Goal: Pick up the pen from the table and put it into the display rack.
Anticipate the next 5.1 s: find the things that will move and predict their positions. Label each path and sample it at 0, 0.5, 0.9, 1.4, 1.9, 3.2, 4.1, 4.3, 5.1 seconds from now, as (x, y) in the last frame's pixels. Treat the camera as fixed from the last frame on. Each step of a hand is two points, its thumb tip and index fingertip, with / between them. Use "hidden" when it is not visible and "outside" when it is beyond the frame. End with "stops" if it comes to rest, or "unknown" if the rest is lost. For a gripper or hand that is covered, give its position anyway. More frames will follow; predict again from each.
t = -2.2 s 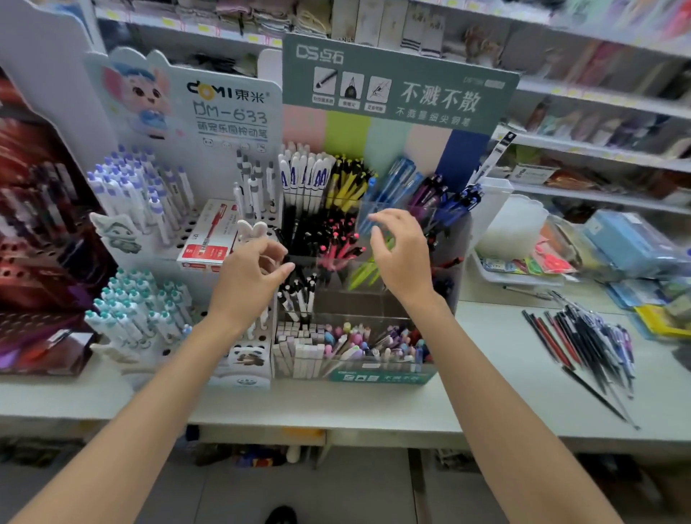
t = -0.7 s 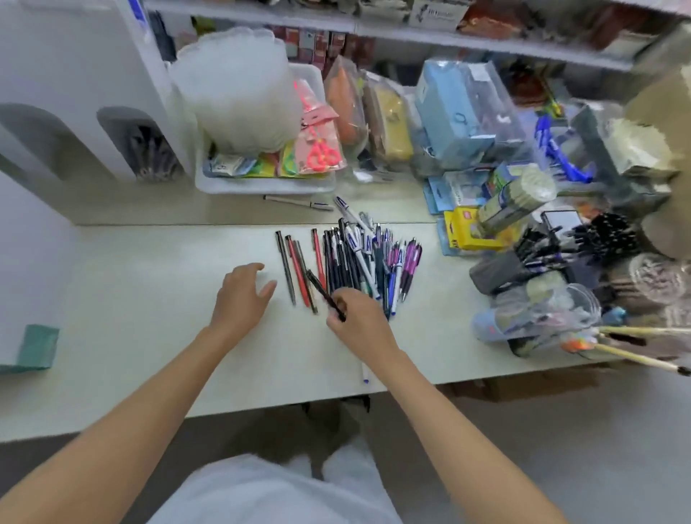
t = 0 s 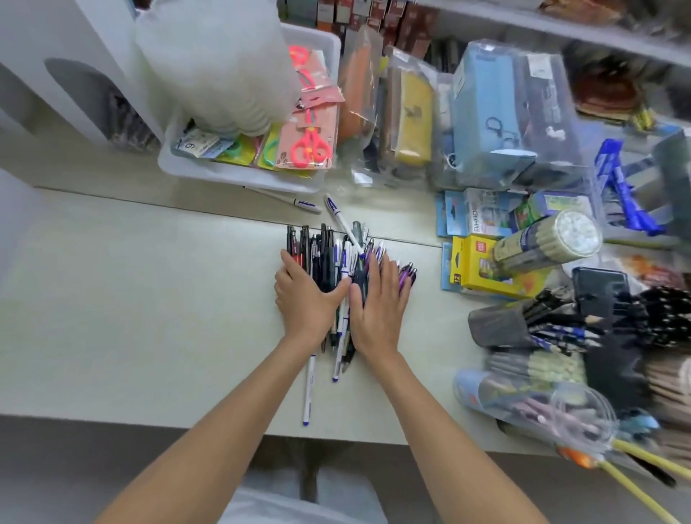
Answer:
bunch of mostly black pens: (315, 270) (291, 279) (259, 269) (200, 235) (106, 188) outside outside outside outside
white pen with blue clip: hidden (307, 274) (274, 269) (209, 221) (93, 182) outside outside outside outside
left hand: (347, 275)/(280, 253) (314, 272)/(295, 257) (277, 264)/(269, 257) (221, 214)/(212, 213) (133, 201)/(138, 212) outside outside outside outside
right hand: (356, 284)/(376, 254) (356, 285)/(372, 255) (352, 263)/(360, 241) (264, 185)/(260, 189) (176, 215)/(143, 211) unknown

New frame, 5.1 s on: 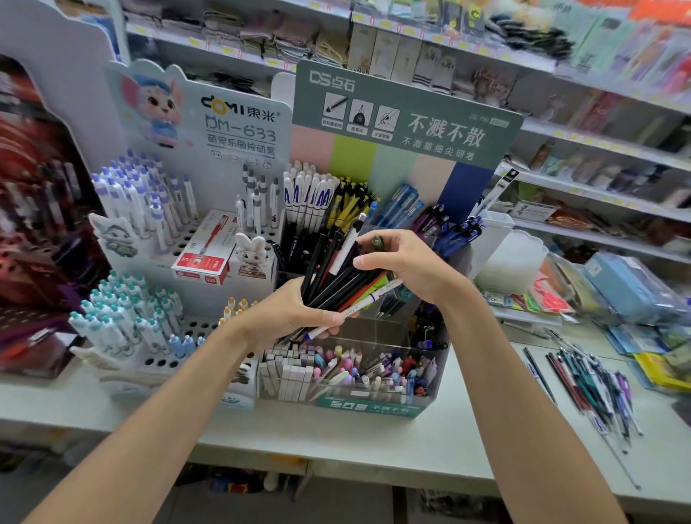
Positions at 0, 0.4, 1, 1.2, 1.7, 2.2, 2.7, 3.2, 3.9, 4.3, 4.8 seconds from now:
bunch of mostly black pens: (329, 283) (332, 276) (326, 270) (328, 267) (305, 252) (306, 255) (308, 253) (318, 259) (318, 264) (311, 260) (231, 235)
dark green pen: (377, 244) (381, 238) (378, 220) (393, 227) (412, 216) (396, 257) (379, 258) (342, 281) (340, 287) (328, 289) (258, 247)
small bunch of black pens: hidden hidden hidden hidden hidden hidden hidden hidden hidden (347, 226) (343, 204)
black and white pen: (348, 244) (347, 236) (343, 229) (343, 230) (320, 220) (297, 211) (299, 209) (320, 215) (329, 220) (322, 225) (233, 194)
red pens: (363, 292) (361, 284) hidden hidden hidden hidden hidden hidden hidden hidden (250, 220)
white pen with blue clip: (358, 306) (357, 299) (354, 289) (353, 290) (335, 252) (328, 249) (328, 244) (342, 246) (348, 266) (346, 261) (261, 220)
left hand: (348, 320)/(346, 307) (344, 308)/(347, 300) (341, 297)/(345, 292) (341, 294)/(340, 295) (328, 269)/(338, 267) (328, 269)/(335, 266) (329, 264)/(325, 252) (345, 272)/(344, 267) (340, 290)/(349, 276) (323, 291)/(331, 276) (255, 249)/(251, 241)
right hand: (348, 263)/(346, 250) (354, 256)/(352, 245) (351, 235)/(354, 231) (382, 198)/(385, 200) (416, 178)/(404, 187) (411, 195)/(387, 212) (409, 194)/(381, 216) (348, 228)/(350, 247) (337, 228)/(337, 239) (348, 209)/(344, 217) (357, 176)/(353, 177)

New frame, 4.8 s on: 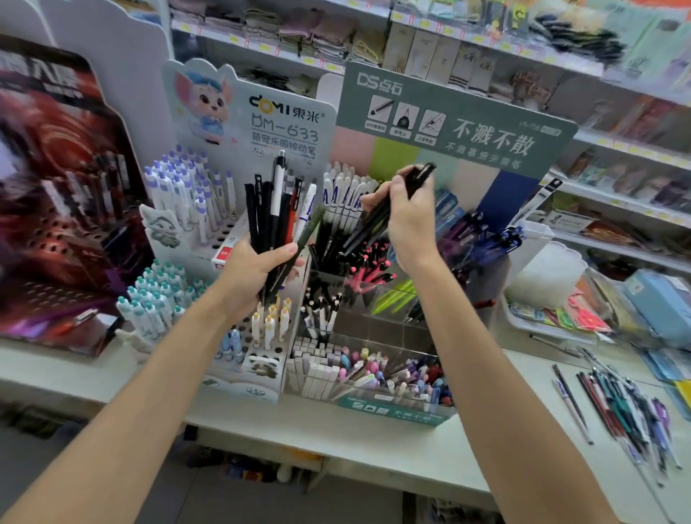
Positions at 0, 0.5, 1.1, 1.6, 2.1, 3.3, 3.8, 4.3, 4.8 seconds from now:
bunch of mostly black pens: (272, 232) (261, 239) (257, 239) (264, 237) (267, 241) (340, 250) (339, 276) (329, 285) (295, 293)
dark green pen: (297, 246) (287, 257) (282, 254) (291, 256) (293, 257) (401, 248) (402, 260) (435, 230) (393, 309)
small bunch of black pens: (387, 208) (335, 255) (355, 225) (336, 238) (325, 247) hidden hidden hidden hidden
black and white pen: (278, 192) (268, 204) (259, 201) (270, 201) (272, 207) (358, 219) (359, 250) (364, 261) (321, 266)
red pens: (292, 219) (281, 234) (274, 231) (284, 232) (286, 235) hidden hidden (334, 274) (302, 280)
white pen with blue clip: (302, 219) (292, 231) (286, 226) (296, 226) (298, 227) (365, 274) (360, 292) (349, 310) (318, 303)
left hand: (295, 248)/(291, 240) (284, 258)/(285, 253) (279, 254)/(280, 246) (289, 257)/(288, 250) (291, 259)/(289, 251) (365, 282)/(372, 270) (356, 291)/(369, 290) (344, 305)/(358, 305) (316, 307)/(325, 313)
right hand: (401, 180)/(397, 181) (334, 239)/(338, 243) (361, 197)/(371, 200) (328, 223)/(339, 225) (336, 226)/(351, 209) (360, 227)/(365, 233) (367, 231)/(367, 242) (418, 215)/(415, 208) (409, 295)/(408, 293)

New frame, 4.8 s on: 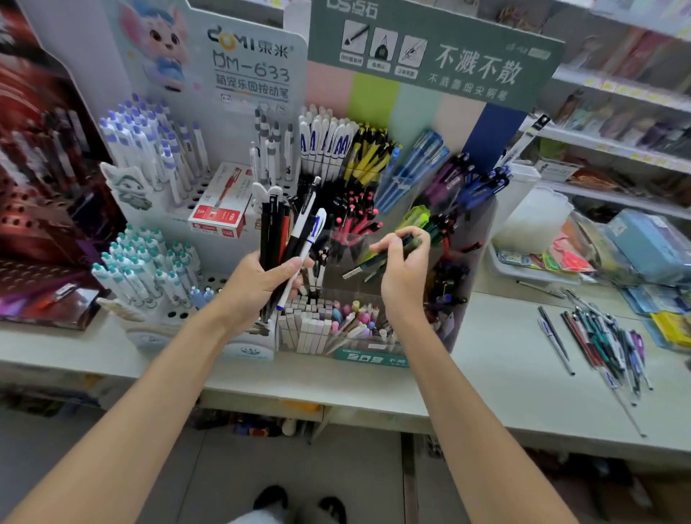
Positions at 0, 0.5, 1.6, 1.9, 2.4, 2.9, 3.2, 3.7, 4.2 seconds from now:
bunch of mostly black pens: (279, 246) (276, 268) (308, 208) (269, 196) (258, 217) (255, 236) (308, 238) (344, 233) (351, 225)
dark green pen: (380, 256) (340, 275) hidden hidden hidden hidden hidden hidden hidden
black and white pen: (303, 216) (309, 235) (386, 155) (395, 167) (331, 249) (312, 266) hidden hidden hidden
red pens: (284, 232) (284, 258) (322, 201) (282, 186) (270, 213) (268, 234) (319, 235) (381, 214) (476, 192)
white pen with blue clip: (303, 255) (306, 272) (333, 225) (304, 205) (292, 218) (288, 237) (334, 258) (376, 253) (381, 238)
left hand: (301, 259)/(311, 265) (303, 279)/(311, 271) (333, 226)/(341, 224) (305, 214)/(308, 209) (290, 228)/(294, 217) (285, 245)/(294, 235) (334, 256)/(342, 246) (374, 256)/(383, 251) (378, 244)/(385, 227)
right hand: (395, 241)/(394, 238) (329, 278)/(335, 265) (401, 143)/(400, 141) (409, 152)/(408, 144) (328, 249)/(330, 239) (316, 268)/(316, 273) (336, 196)/(331, 187) (411, 177)/(410, 166) (502, 175)/(523, 156)

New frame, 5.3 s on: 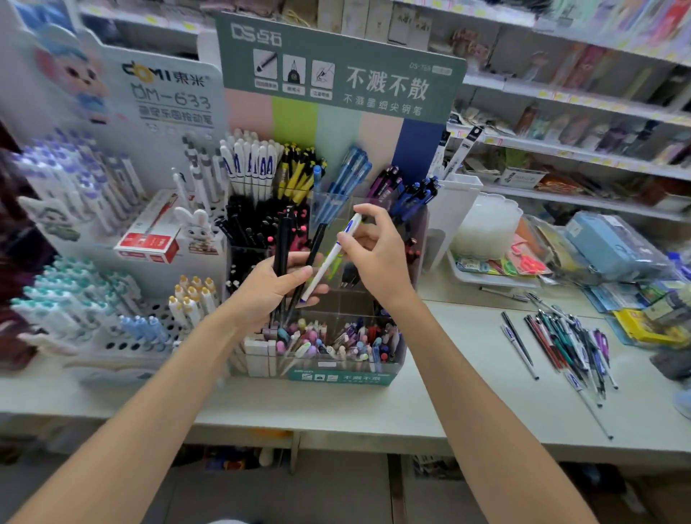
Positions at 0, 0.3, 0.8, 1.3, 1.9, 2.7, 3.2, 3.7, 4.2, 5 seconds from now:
bunch of mostly black pens: (284, 257) (217, 260) (239, 284) (268, 265) (227, 235) (191, 226) (238, 193) (244, 216) hidden hidden
white pen with blue clip: (331, 256) (314, 249) (312, 300) (318, 302) (318, 302) (318, 302) (318, 302) (318, 302) hidden hidden
left hand: (310, 271)/(321, 260) (240, 267)/(249, 252) (261, 290)/(274, 283) (284, 277)/(291, 292) (235, 231)/(257, 238) (208, 228)/(230, 240) (230, 233)/(232, 239) (193, 236)/(198, 239) (394, 272)/(391, 271) (531, 357)/(512, 345)
right hand: (342, 236)/(353, 213) (324, 236)/(334, 214) (323, 290)/(321, 272) (272, 235)/(285, 201) (266, 195)/(275, 163) (242, 191)/(240, 174) (245, 169)/(252, 149) (247, 216)/(248, 207) (495, 293)/(490, 291) (593, 400)/(589, 384)

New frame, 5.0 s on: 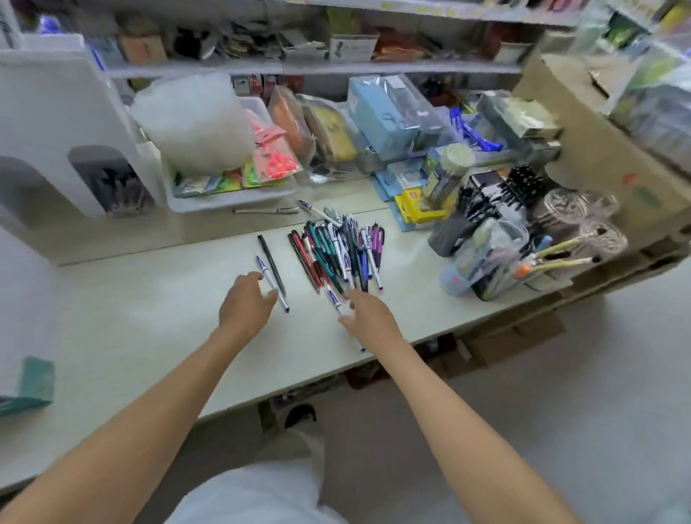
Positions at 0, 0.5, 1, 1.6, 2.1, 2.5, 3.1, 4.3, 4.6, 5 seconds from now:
bunch of teal, red and white pens: (315, 257) (315, 257) (323, 245) (318, 252) (298, 260) (287, 252) (227, 197) outside outside hidden
white pen with blue clip: hidden hidden hidden hidden hidden hidden (250, 198) outside outside outside
left hand: (273, 289)/(259, 277) (290, 253)/(273, 269) (338, 248)/(293, 246) (332, 249)/(312, 247) (315, 259)/(308, 257) (318, 240)/(310, 244) (253, 177)/(225, 180) outside outside unknown
right hand: (341, 317)/(345, 297) (331, 243)/(333, 233) (351, 240)/(347, 222) (353, 240)/(350, 220) (345, 220)/(343, 205) (273, 199)/(270, 194) (279, 211)/(241, 225) outside unknown

